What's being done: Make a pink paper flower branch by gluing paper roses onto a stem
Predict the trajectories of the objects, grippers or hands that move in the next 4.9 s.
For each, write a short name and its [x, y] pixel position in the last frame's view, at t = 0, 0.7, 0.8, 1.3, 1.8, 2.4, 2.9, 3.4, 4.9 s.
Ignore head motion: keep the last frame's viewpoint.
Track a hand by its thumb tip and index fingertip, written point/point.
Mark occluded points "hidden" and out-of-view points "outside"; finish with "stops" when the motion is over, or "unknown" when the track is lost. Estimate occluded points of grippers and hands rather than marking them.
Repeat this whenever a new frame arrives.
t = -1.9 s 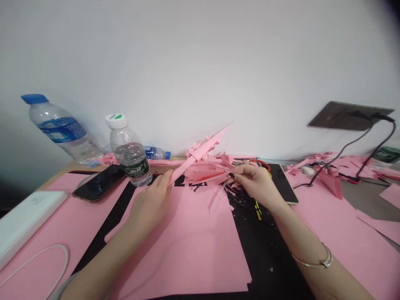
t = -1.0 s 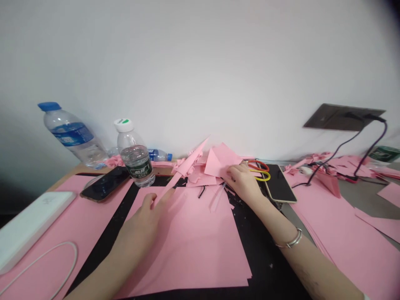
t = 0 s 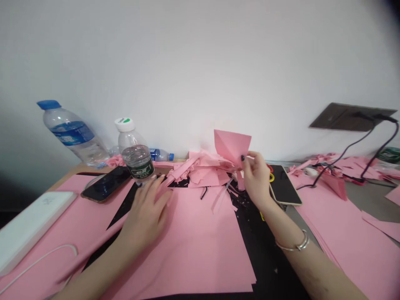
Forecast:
creased pink paper square: [229, 155] [227, 161] [237, 157] [241, 154] [222, 166] [235, 158] [224, 165] [205, 197] [193, 193]
pink paper square: [208, 176] [198, 191] [194, 190] [197, 156] [217, 169] [213, 171] [213, 177] stops
left hand: [163, 205]/[171, 192] [197, 190]/[201, 194] [194, 189]/[196, 195] [204, 166]/[196, 154] [218, 185]/[208, 194] [202, 165]/[200, 173] [197, 154]/[192, 141] [199, 194]/[192, 211] [190, 194]/[178, 211]

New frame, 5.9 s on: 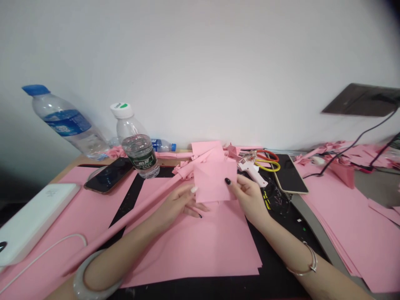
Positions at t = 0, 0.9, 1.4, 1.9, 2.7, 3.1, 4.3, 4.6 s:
creased pink paper square: [215, 181] [208, 196] [210, 200] [209, 202] [214, 208] [216, 207] [209, 217] [211, 211]
left hand: [200, 187]/[202, 195] [201, 193]/[205, 187] [191, 195]/[198, 191] [202, 191]/[201, 187] [203, 195]/[200, 203] [201, 197]/[202, 195] unknown
right hand: [226, 180]/[222, 186] [226, 186]/[220, 172] [233, 191]/[223, 192] [218, 191]/[217, 188] [218, 196]/[223, 203] [218, 194]/[222, 199] [215, 206]/[208, 210] [220, 198]/[220, 207]

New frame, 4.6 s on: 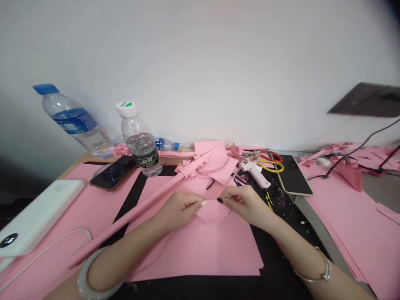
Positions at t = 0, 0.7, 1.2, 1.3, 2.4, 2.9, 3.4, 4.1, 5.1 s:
creased pink paper square: [212, 211] [213, 200] [214, 201] [214, 202] [214, 203] [212, 206] [212, 203] [207, 196] [219, 194]
left hand: [202, 201]/[190, 214] [200, 191]/[195, 209] [202, 193]/[197, 210] [203, 193]/[197, 211] [204, 194]/[197, 211] [204, 193]/[197, 210] [203, 192]/[196, 208] [201, 187]/[196, 202] [211, 214]/[214, 186]
right hand: [222, 198]/[222, 207] [240, 170]/[240, 182] [229, 180]/[242, 191] [233, 177]/[247, 190] [235, 177]/[247, 191] [227, 183]/[242, 191] [235, 173]/[241, 187] [257, 164]/[258, 171] [221, 187]/[228, 195]

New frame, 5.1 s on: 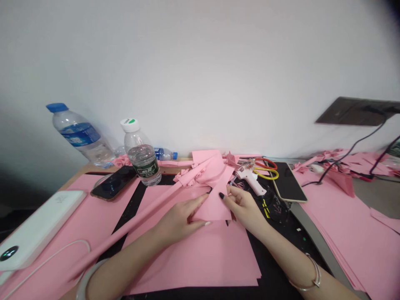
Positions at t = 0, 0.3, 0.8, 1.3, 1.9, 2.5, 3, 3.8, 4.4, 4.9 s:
creased pink paper square: [216, 203] [215, 196] [210, 192] [209, 195] [186, 175] [193, 179] [195, 180] [195, 181] [204, 187] [213, 206]
left hand: [208, 222]/[211, 194] [205, 210]/[210, 194] [202, 198]/[206, 212] [204, 209]/[198, 218] [190, 186]/[181, 195] [196, 189]/[191, 195] [196, 190]/[190, 197] [197, 191]/[188, 199] [203, 199]/[202, 201] [211, 213]/[211, 222]
right hand: [218, 195]/[225, 203] [224, 191]/[220, 201] [218, 200]/[214, 191] [217, 198]/[212, 194] [249, 176]/[241, 173] [221, 209]/[217, 202] [221, 208]/[220, 214] [221, 206]/[221, 216] [226, 193]/[231, 204] [216, 199]/[214, 202]

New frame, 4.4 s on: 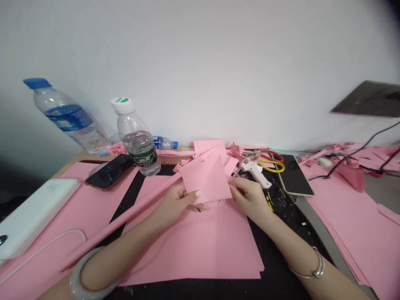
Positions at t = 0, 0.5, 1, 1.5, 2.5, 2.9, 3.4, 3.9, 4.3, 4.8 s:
creased pink paper square: [206, 178] [216, 198] [215, 196] [209, 198] [209, 197] [208, 198] [200, 186] [199, 184] [206, 189] [212, 202]
left hand: [205, 191]/[203, 192] [214, 206]/[213, 215] [215, 201]/[216, 219] [210, 199]/[205, 210] [204, 192]/[214, 193] [206, 196]/[216, 197] [198, 186]/[202, 186] [197, 184]/[201, 183] [204, 188]/[201, 196] [212, 199]/[213, 208]
right hand: [230, 184]/[235, 197] [220, 191]/[217, 194] [219, 195]/[218, 201] [225, 201]/[213, 180] [220, 201]/[204, 189] [217, 205]/[202, 195] [235, 188]/[227, 189] [227, 188]/[224, 196] [234, 181]/[224, 174] [218, 199]/[205, 185]

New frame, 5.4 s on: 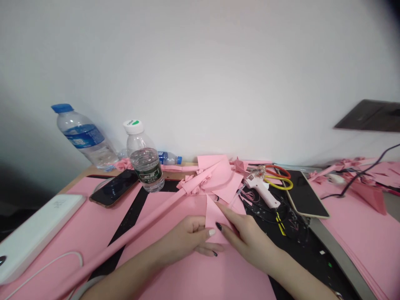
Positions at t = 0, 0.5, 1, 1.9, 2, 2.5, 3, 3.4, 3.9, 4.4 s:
creased pink paper square: [216, 224] [216, 227] [224, 243] [214, 217] [213, 216] [218, 229] [219, 228] [220, 238] [220, 247] [220, 246]
left hand: [222, 230]/[225, 234] [223, 237]/[226, 241] [226, 247]/[230, 245] unknown
right hand: [222, 224]/[212, 200] [221, 223]/[214, 222] [218, 224]/[235, 234] [225, 212]/[237, 233] [226, 211]/[238, 231] [220, 220]/[235, 230] [217, 220]/[235, 231] [217, 223]/[231, 234] [222, 214]/[232, 229] [231, 202]/[237, 223]

